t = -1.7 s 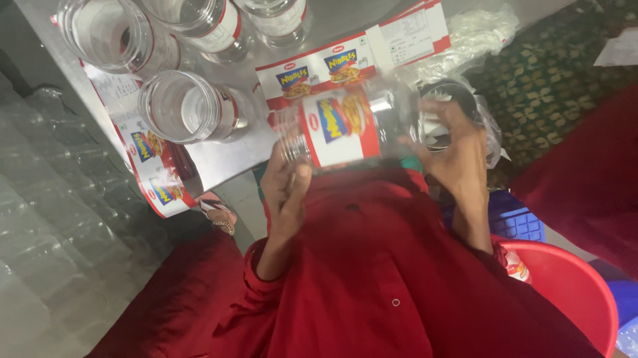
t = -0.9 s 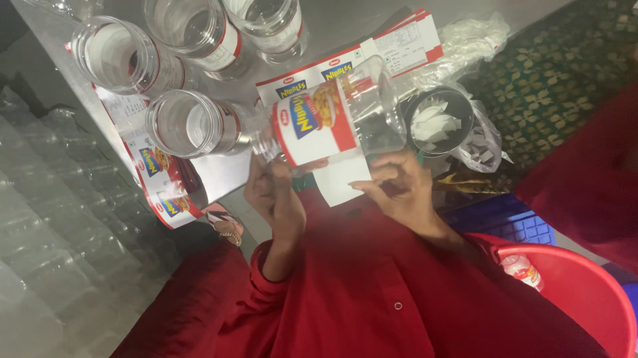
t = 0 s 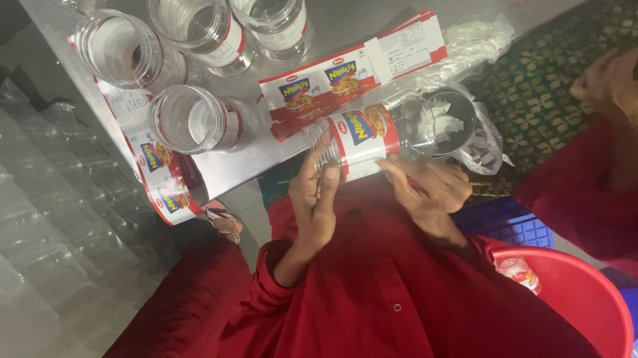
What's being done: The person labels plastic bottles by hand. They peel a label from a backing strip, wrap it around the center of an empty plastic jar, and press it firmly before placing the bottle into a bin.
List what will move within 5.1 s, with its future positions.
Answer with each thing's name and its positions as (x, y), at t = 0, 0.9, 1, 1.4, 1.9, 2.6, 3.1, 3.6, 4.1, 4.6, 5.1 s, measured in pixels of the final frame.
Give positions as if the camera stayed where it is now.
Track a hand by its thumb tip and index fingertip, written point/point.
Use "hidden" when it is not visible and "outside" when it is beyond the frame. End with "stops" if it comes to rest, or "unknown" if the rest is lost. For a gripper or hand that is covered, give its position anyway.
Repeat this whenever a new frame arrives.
clear plastic jar with label: (371, 136) (344, 189) (313, 184) (203, 167) (204, 145) (246, 139) (251, 191) (260, 180) (498, 248) outside hidden
clear plastic jar with label: (199, 119) (199, 119) (199, 119) (199, 119) (183, 65) (259, 64) (240, 129) (250, 119) (600, 273) outside hidden
bunch of three labeled jars: (204, 33) (204, 33) (204, 33) outside outside (422, 62) (512, 270) (512, 323) stops
left hand: (331, 168)/(327, 135) (335, 197)/(328, 176) (304, 197)/(293, 185) (231, 173)/(213, 182) (247, 145)/(202, 96) (271, 133)/(230, 74) (290, 111)/(266, 84) (293, 100)/(277, 77) (473, 286)/(484, 271) (514, 332)/(561, 315) (353, 190)/(343, 147)
right hand: (386, 159)/(395, 156) (341, 97)/(353, 49) (308, 61)/outside outside (179, 26)/(146, 31) (461, 90)/(460, 72) (545, 275)/(547, 257) (442, 238)/(453, 235) (385, 225)/(396, 207) (402, 240)/(411, 231) (350, 202)/(352, 193)

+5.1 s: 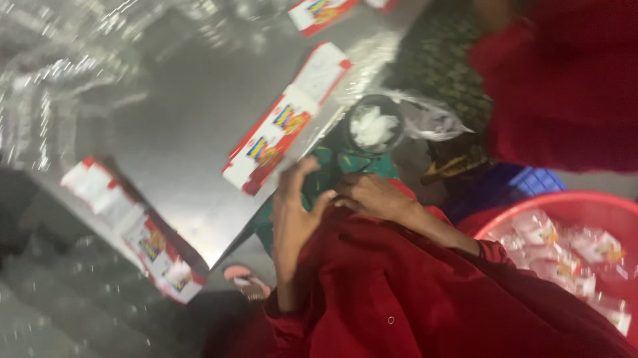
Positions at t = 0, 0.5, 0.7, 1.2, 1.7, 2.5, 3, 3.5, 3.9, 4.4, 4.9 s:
banded stack of red and white labels: (289, 117) (288, 118) (292, 117) (293, 119) (281, 127) (273, 125) stops
red and white Nibbles label: hidden hidden hidden hidden hidden (267, 139) (249, 111) (259, 201) (280, 189) (267, 194) (280, 192)
left hand: (333, 193)/(308, 160) (275, 173)/(213, 151) (274, 172)/(222, 150) (260, 179)/(213, 146) (234, 178)/(204, 150) (205, 190)/(202, 155) (213, 185)/(206, 153) (265, 200)/(263, 195) (279, 199)/(272, 201) (286, 199)/(279, 195) (261, 210)/(260, 223)
right hand: (345, 208)/(343, 200) (296, 169)/(275, 136) (283, 161)/(257, 114) (335, 55)/(339, 27) (317, 100)/(319, 46) (286, 148)/(276, 138) (279, 133)/(276, 128) (270, 195)/(261, 171) (286, 174)/(283, 165) (280, 197)/(276, 184) (328, 164)/(320, 156)

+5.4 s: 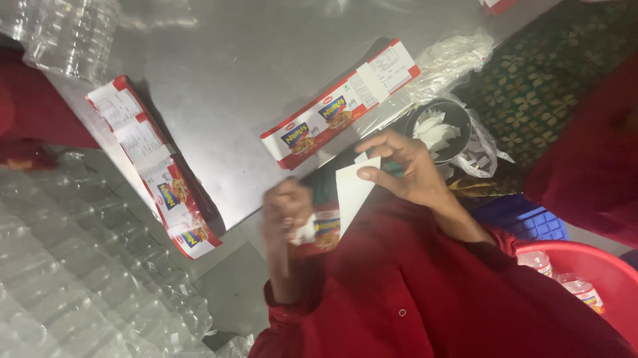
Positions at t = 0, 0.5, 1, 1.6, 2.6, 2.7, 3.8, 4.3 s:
red and white Nibbles label: (344, 199) (344, 212) (352, 203) (374, 209) (391, 154) (447, 133) (435, 140) (381, 237)
clear plastic jar: hidden hidden (264, 43) (264, 43) (264, 43) (231, 99) (361, 212) (347, 247)
thin white backing strip: hidden hidden (446, 109) (422, 161) hidden hidden hidden hidden
left hand: (307, 193)/(306, 186) (350, 192)/(346, 187) (355, 196)/(349, 193) (373, 197)/(369, 197) (234, 111)/(206, 103) (193, 107)/(179, 100) (313, 176)/(320, 187) (330, 271)/(336, 223)
right hand: (364, 175)/(364, 154) (349, 188)/(355, 169) (453, 115)/(435, 129) (444, 134)/(433, 147) (408, 154)/(408, 161) (448, 130)/(441, 132) (455, 138)/(460, 129) (387, 226)/(378, 215)

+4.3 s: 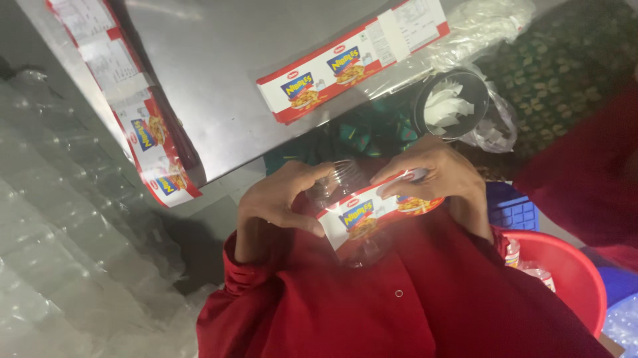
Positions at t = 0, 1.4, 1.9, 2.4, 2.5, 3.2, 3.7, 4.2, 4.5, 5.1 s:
red and white Nibbles label: (379, 207) (361, 114) (370, 122) (359, 129) (353, 125) (214, 66) (211, 59) stops
clear plastic jar: (351, 212) (365, 110) (373, 116) (341, 129) (335, 126) (172, 55) (178, 49) stops
red and white Nibbles label: hidden hidden hidden hidden hidden (367, 134) (352, 154) (357, 154) (372, 160) (379, 179)
left hand: (322, 234)/(334, 185) (326, 147)/(320, 106) (339, 151)/(330, 109) (342, 151)/(322, 107) (338, 148)/(318, 104) (208, 67)/(173, 27) (300, 157)/(333, 156) (355, 170)/(355, 157) (363, 164)/(362, 159) (372, 174)/(372, 171)
right hand: (386, 196)/(380, 183) (374, 183)/(385, 155) (395, 147)/(393, 134) (391, 113)/(394, 109) (393, 112)/(393, 108) (411, 112)/(411, 117) (383, 163)/(387, 157) (388, 152)/(398, 125) (391, 140)/(398, 131) (416, 156)/(401, 152)

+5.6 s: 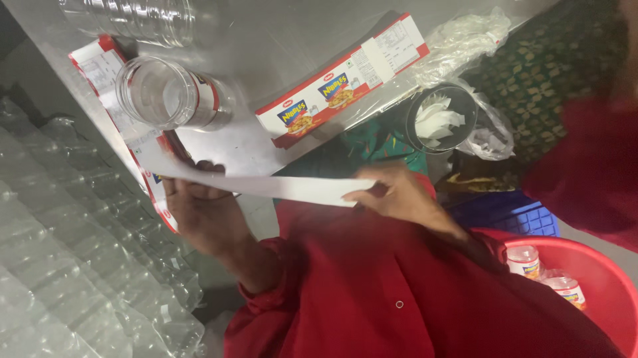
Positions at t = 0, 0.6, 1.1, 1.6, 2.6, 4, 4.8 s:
clear plastic jar: (140, 20) (140, 20) (140, 20) (140, 20) (140, 20) (366, 209) (357, 219)
red and white Nibbles label: (279, 187) (344, 203) (351, 216) (350, 211) (434, 114) (401, 208) (361, 222)
left hand: (198, 187)/(188, 171) (345, 188)/(343, 183) (361, 190)/(360, 185) (356, 199)/(354, 185) (277, 18)/(208, 5) (339, 219)/(347, 195) (328, 235)/(341, 197)
right hand: (350, 199)/(352, 185) (367, 163)/(373, 155) (362, 175)/(363, 171) (462, 118)/(459, 105) (436, 114)/(437, 119) (418, 187)/(415, 178) (386, 200)/(371, 186)

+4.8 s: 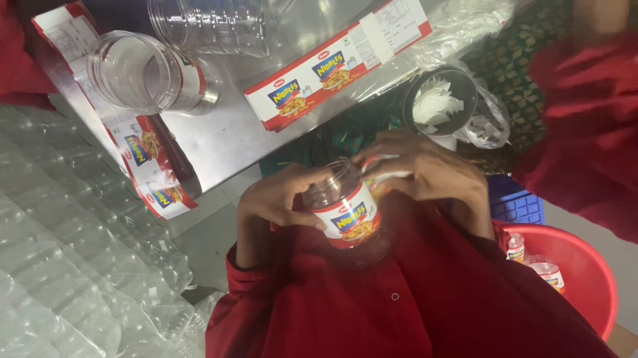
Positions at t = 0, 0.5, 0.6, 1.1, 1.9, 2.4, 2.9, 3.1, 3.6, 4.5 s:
clear plastic jar: (349, 212) (333, 93) (345, 102) (362, 120) (193, 160) (162, 145) stops
red and white Nibbles label: (354, 214) (326, 98) (336, 108) (355, 123) (222, 156) (180, 142) stops
red and white Nibbles label: hidden hidden hidden hidden hidden (303, 74) (301, 70) (301, 71) (269, 35) (315, 150)
left hand: (319, 227)/(334, 187) (295, 136)/(292, 94) (304, 141)/(300, 101) (324, 153)/(314, 110) (217, 159)/(197, 146) (253, 149)/(228, 136) (272, 135)/(228, 94) (273, 134)/(226, 95) (279, 137)/(246, 100) (318, 155)/(313, 150)
right hand: (380, 192)/(365, 177) (374, 158)/(380, 144) (374, 162)/(376, 155) (375, 152)/(382, 146) (338, 120)/(333, 75) (323, 77)/(313, 63) (317, 81)/(317, 73) (317, 86)/(319, 75) (306, 78)/(302, 72) (321, 144)/(319, 121)

